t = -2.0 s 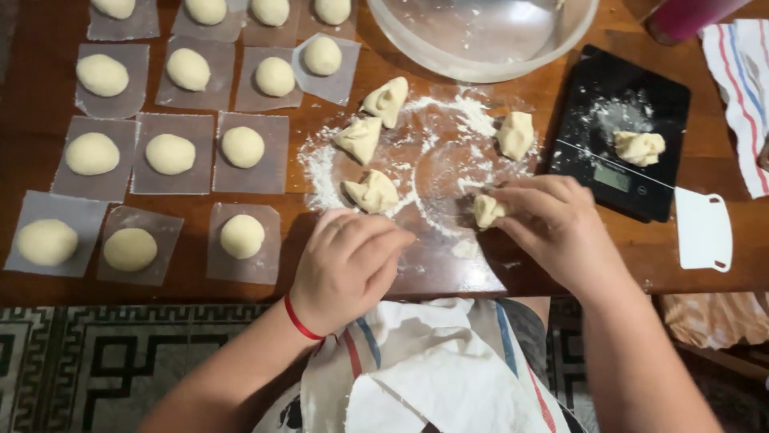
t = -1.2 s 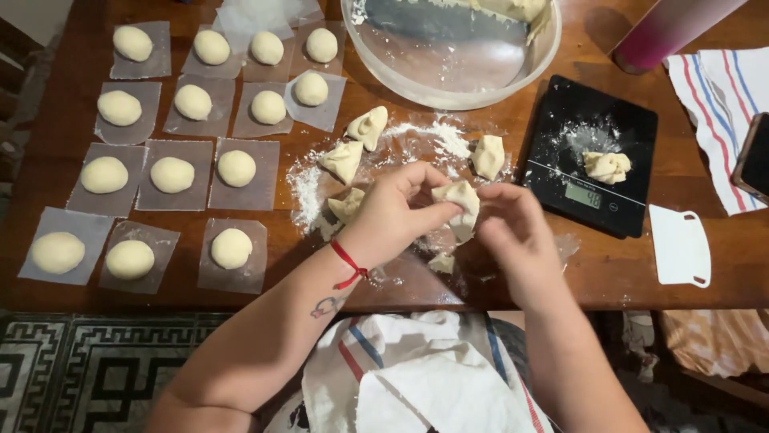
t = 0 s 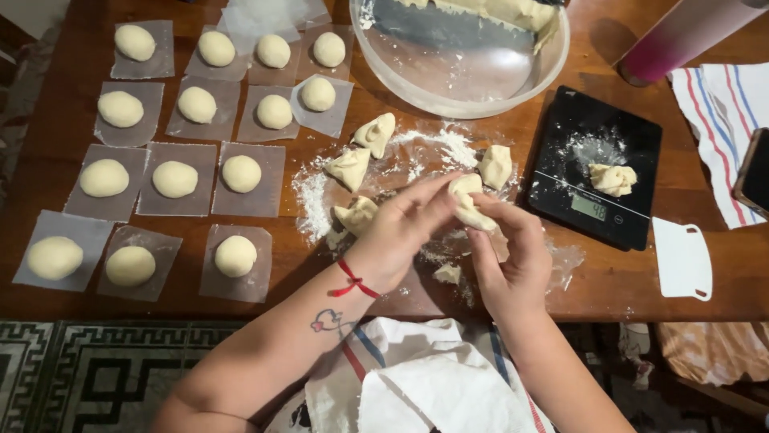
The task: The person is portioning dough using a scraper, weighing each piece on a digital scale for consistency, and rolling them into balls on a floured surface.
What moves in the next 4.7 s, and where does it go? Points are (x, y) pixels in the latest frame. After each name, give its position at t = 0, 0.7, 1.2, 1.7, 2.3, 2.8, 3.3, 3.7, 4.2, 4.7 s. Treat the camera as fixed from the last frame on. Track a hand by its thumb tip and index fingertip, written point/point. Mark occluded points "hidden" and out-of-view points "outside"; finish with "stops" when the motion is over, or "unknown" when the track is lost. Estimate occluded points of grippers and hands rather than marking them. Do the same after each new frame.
dough piece: (470, 202) (454, 216) (443, 218) (459, 209) (440, 220) (436, 226) (452, 210) (432, 221) (432, 224) (430, 232)
left hand: (459, 200)/(466, 182) (458, 207)/(466, 191) (444, 207)/(456, 183) (446, 212)/(444, 193) (440, 220)/(457, 197) (435, 213)/(452, 197) (447, 218)/(437, 195) (437, 215)/(447, 197) (432, 209)/(445, 202) (432, 208)/(447, 210)
right hand: (473, 228)/(488, 206) (444, 239)/(477, 208) (446, 242)/(456, 211) (467, 234)/(474, 208) (432, 251)/(461, 209) (434, 252)/(457, 215) (464, 229)/(471, 205) (426, 253)/(457, 213) (434, 249)/(464, 217) (437, 246)/(457, 222)

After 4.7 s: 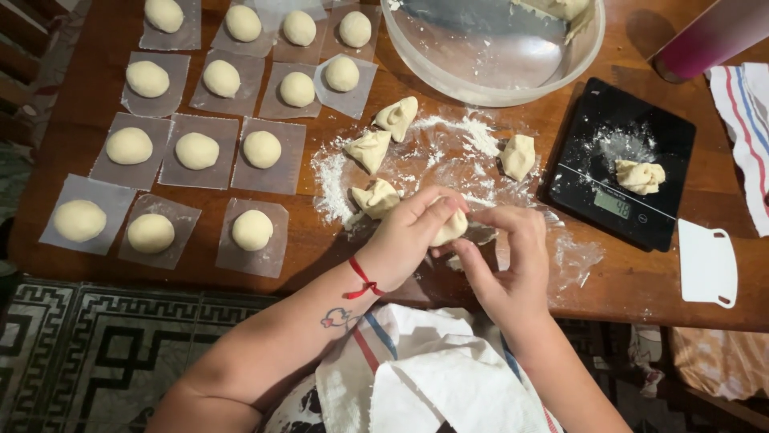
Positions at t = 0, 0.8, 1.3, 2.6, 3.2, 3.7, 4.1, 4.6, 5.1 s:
dough piece: (448, 225) (442, 225) (447, 204) (542, 253) (538, 260) (536, 275) (539, 267) (579, 292) (604, 272)
left hand: (451, 201)/(466, 204) (451, 196)/(466, 209) (457, 172)/(482, 180) (431, 246)/(434, 176) (436, 266)/(433, 209) (432, 257)/(432, 207) (433, 258)/(434, 212) (431, 259)/(433, 217) (431, 261)/(431, 219)
right hand: (455, 240)/(478, 216) (481, 229)/(482, 210) (481, 220)/(463, 208) (542, 268)/(553, 227) (535, 269)/(535, 232) (528, 284)/(527, 247) (527, 273)/(537, 235) (560, 297)/(582, 271) (593, 269)/(608, 242)

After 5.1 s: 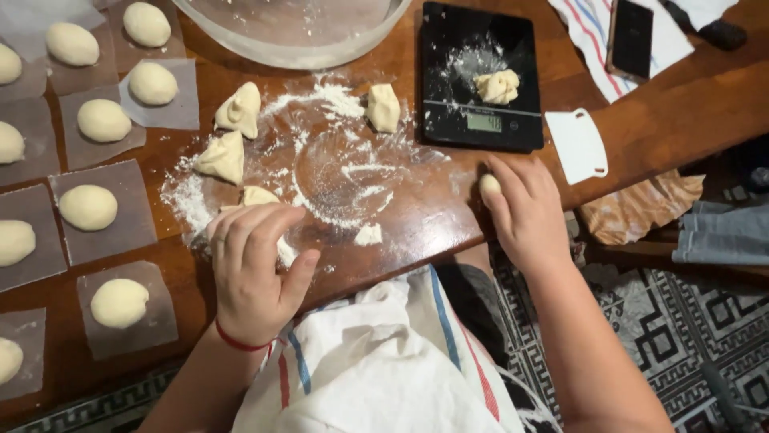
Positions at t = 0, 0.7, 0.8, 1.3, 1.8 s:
dough piece: (491, 188) hidden hidden hidden (473, 199)
left hand: (317, 252)/(301, 209) (323, 254)/(310, 214) (324, 255)/(311, 215) (328, 255)/(317, 220) (326, 258)/(317, 222)
right hand: (482, 188)/(487, 158) (447, 221)/(439, 186) (434, 207)/(429, 172) (425, 207)/(423, 172) (487, 219)/(494, 184)

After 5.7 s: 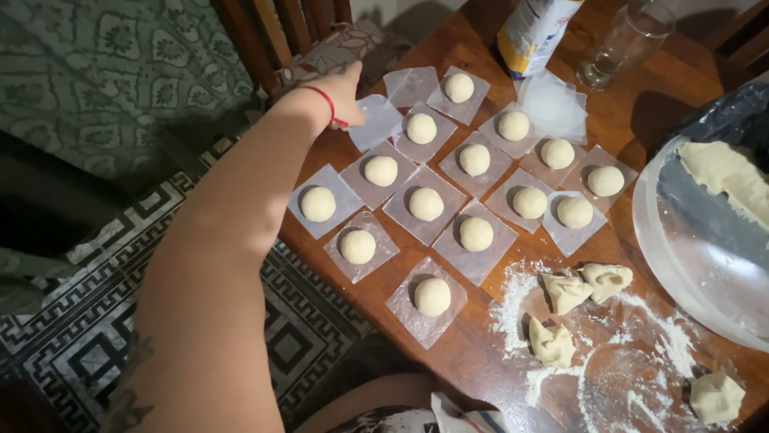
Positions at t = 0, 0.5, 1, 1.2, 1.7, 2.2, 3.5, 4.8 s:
dough piece: hidden hidden hidden outside outside hidden (417, 75) (477, 125)
dough piece: (716, 398) (716, 398) (716, 398) (716, 398) (716, 398) (716, 398) (700, 407) outside
bluish translucent plastic square: (375, 121) (380, 136) stops
clear plastic square: (411, 87) (415, 86) (424, 78) (420, 92) stops
left hand: (344, 120)/(357, 64) (387, 97)/(401, 86) (406, 104)/(422, 95) (414, 88)/(427, 72) (629, 302)/(669, 286) outside (418, 90)/(423, 58) outside

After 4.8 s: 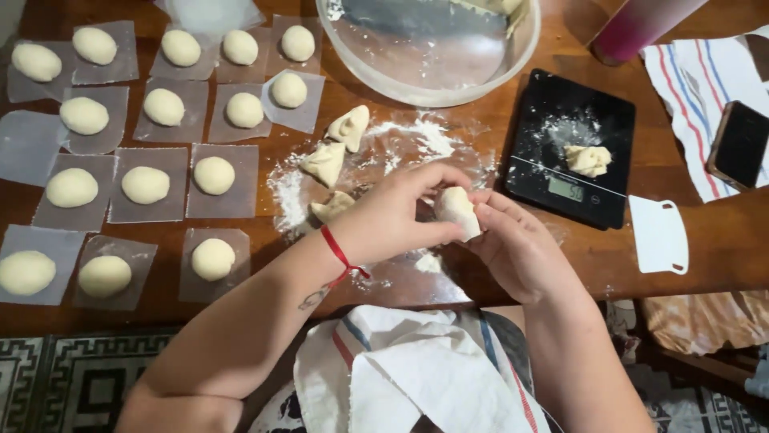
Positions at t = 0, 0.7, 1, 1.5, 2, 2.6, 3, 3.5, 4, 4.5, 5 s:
dough piece: (458, 213) (447, 200) (444, 201) (449, 192) (439, 206) (440, 211) (460, 196) (434, 213) (431, 215) (451, 199) (427, 213)
left hand: (462, 234)/(464, 183) (446, 207)/(442, 173) (442, 200)/(439, 167) (429, 224)/(443, 185) (454, 203)/(463, 177) (444, 202)/(454, 180) (444, 197)/(437, 179) (441, 208)/(459, 182) (439, 208)/(450, 185) (449, 210)/(440, 188) (430, 204)/(443, 190)
right hand: (480, 204)/(459, 199) (464, 205)/(464, 188) (462, 212)/(469, 188) (450, 224)/(462, 206) (427, 240)/(466, 192) (444, 233)/(453, 201) (468, 222)/(483, 193) (426, 248)/(455, 204) (424, 247)/(452, 200) (459, 224)/(469, 200) (423, 247)/(440, 207)

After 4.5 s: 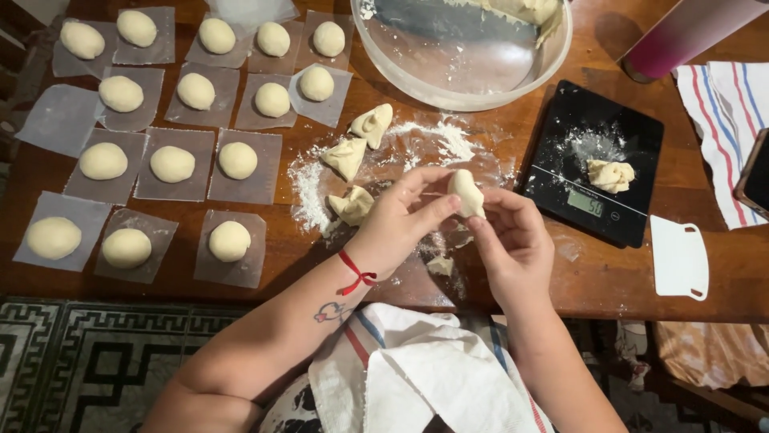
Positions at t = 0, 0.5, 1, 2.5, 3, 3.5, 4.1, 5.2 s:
dough piece: (466, 194) (440, 206) (436, 207) (430, 212) (428, 224) (486, 224) (481, 233) (491, 244)
left hand: (463, 203)/(456, 182) (444, 197)/(458, 185) (438, 187)/(454, 186) (432, 180)/(460, 185) (452, 209)/(475, 197) (400, 230)/(419, 141) (385, 253)/(386, 199) (396, 259)/(394, 214)
right hand: (472, 219)/(483, 196) (434, 238)/(454, 199) (438, 235)/(452, 201) (434, 223)/(433, 196) (453, 218)/(421, 220) (492, 240)/(488, 207) (483, 243)/(475, 213) (502, 266)/(501, 223)

